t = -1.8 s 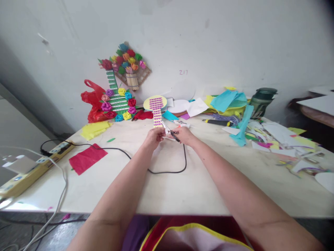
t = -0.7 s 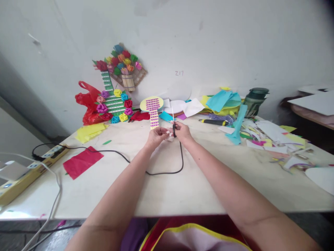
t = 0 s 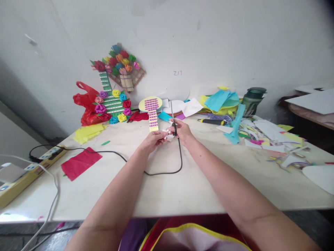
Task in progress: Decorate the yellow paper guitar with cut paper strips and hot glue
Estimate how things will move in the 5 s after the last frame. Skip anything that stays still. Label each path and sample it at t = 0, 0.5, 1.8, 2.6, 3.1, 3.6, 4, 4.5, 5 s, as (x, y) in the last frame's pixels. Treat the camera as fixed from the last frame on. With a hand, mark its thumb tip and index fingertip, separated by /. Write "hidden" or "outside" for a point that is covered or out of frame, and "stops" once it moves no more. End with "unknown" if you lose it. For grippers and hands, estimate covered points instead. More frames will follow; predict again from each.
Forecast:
black-handled scissors: (174, 121) (173, 124) hidden (164, 132) stops
white paper strip: (167, 133) (165, 133) (159, 128) stops
left hand: (167, 134)/(167, 137) (169, 136)/(168, 139) (160, 127)/(158, 127) (160, 127)/(158, 127) (159, 127)/(158, 127) (158, 127)/(157, 127) (158, 127)/(157, 127) (161, 128)/(160, 129) (161, 128)/(160, 129)

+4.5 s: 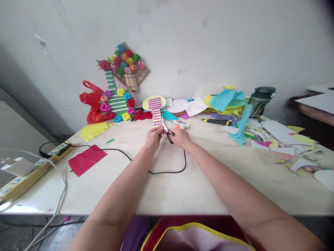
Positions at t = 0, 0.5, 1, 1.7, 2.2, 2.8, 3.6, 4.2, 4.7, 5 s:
black-handled scissors: (168, 130) (167, 130) (168, 129) (166, 131) (166, 131) (165, 130) (167, 130) (170, 127) (180, 121) (180, 120)
white paper strip: (164, 128) (164, 128) (165, 127) (161, 128) (161, 128) (161, 127) (164, 127) (163, 124) (172, 130) (172, 131)
left hand: (165, 127)/(164, 128) (165, 127)/(164, 128) (166, 128)/(165, 128) (161, 127)/(160, 128) (161, 126)/(160, 127) (162, 127)/(159, 126) (165, 129)/(163, 128) (164, 129)/(163, 128) (171, 133)/(170, 132) (174, 133)/(172, 132)
right hand: (164, 135)/(168, 136) (164, 135)/(166, 135) (166, 134)/(168, 134) (165, 137)/(166, 134) (165, 137)/(167, 134) (166, 137)/(167, 134) (165, 135)/(166, 134) (168, 132)/(169, 132) (173, 123)/(176, 118) (174, 124)/(176, 119)

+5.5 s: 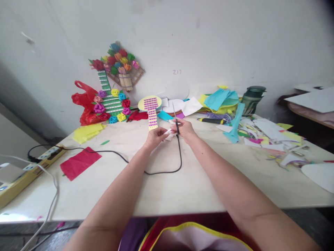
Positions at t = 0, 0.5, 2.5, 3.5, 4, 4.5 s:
black-handled scissors: (176, 122) (178, 121) (161, 131) stops
white paper strip: (168, 132) (165, 128) (157, 128) (156, 126) stops
left hand: (170, 134)/(168, 133) (167, 130)/(165, 131) (158, 127)/(157, 129) (156, 126)/(155, 128) stops
right hand: (169, 125)/(172, 120) (171, 120)/(173, 121) (157, 136)/(160, 135) stops

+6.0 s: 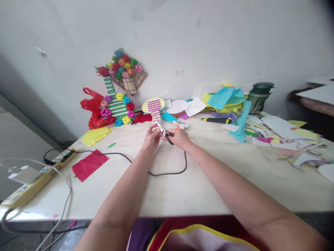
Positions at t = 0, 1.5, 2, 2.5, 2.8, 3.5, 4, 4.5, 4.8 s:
black-handled scissors: (165, 132) (168, 129) (183, 127) (177, 126) (180, 123) (177, 125) (174, 126) stops
white paper strip: (160, 127) (164, 127) (164, 126) (168, 127) (171, 133) (166, 131) (164, 132) (164, 130) (163, 130)
left hand: (161, 130)/(157, 126) (164, 131)/(160, 126) (166, 131)/(163, 128) (169, 132)/(167, 128) (169, 135)/(170, 132) (163, 128)/(162, 132) (162, 128)/(162, 133) (162, 128)/(163, 129) (159, 127)/(160, 129)
right hand: (163, 137)/(164, 135) (167, 132)/(168, 133) (177, 122)/(177, 124) (171, 130)/(172, 125) (173, 127)/(175, 122) (170, 129)/(173, 125) (167, 131)/(170, 126) stops

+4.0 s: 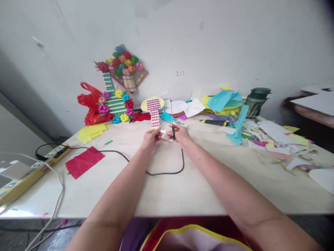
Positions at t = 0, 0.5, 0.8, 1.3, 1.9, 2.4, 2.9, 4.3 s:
black-handled scissors: (173, 126) (172, 126) (172, 126) (166, 132) stops
white paper strip: (163, 132) (163, 130) (162, 129) (153, 128) stops
left hand: (161, 128)/(160, 132) (161, 127)/(161, 128) (158, 126)/(159, 129) (150, 125)/(150, 126) (150, 127)/(150, 126) stops
right hand: (165, 130)/(169, 126) (165, 130)/(168, 124) (166, 129)/(167, 125) (167, 141)/(168, 133) (168, 142)/(167, 133) (169, 142)/(168, 134) stops

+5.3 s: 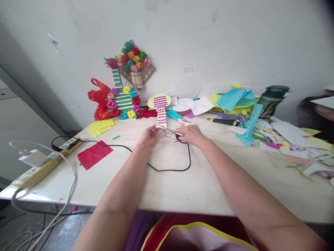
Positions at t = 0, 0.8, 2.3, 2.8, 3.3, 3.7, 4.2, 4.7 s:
white paper strip: (161, 128) (162, 128) (164, 128) (165, 128) (166, 129) (166, 129) (162, 152) (162, 152)
left hand: (156, 126)/(157, 123) (157, 126)/(160, 125) (159, 127)/(163, 125) (160, 128)/(164, 125) (162, 128)/(166, 126) (162, 127)/(165, 126) (163, 126)/(165, 127) (168, 141)/(160, 142)

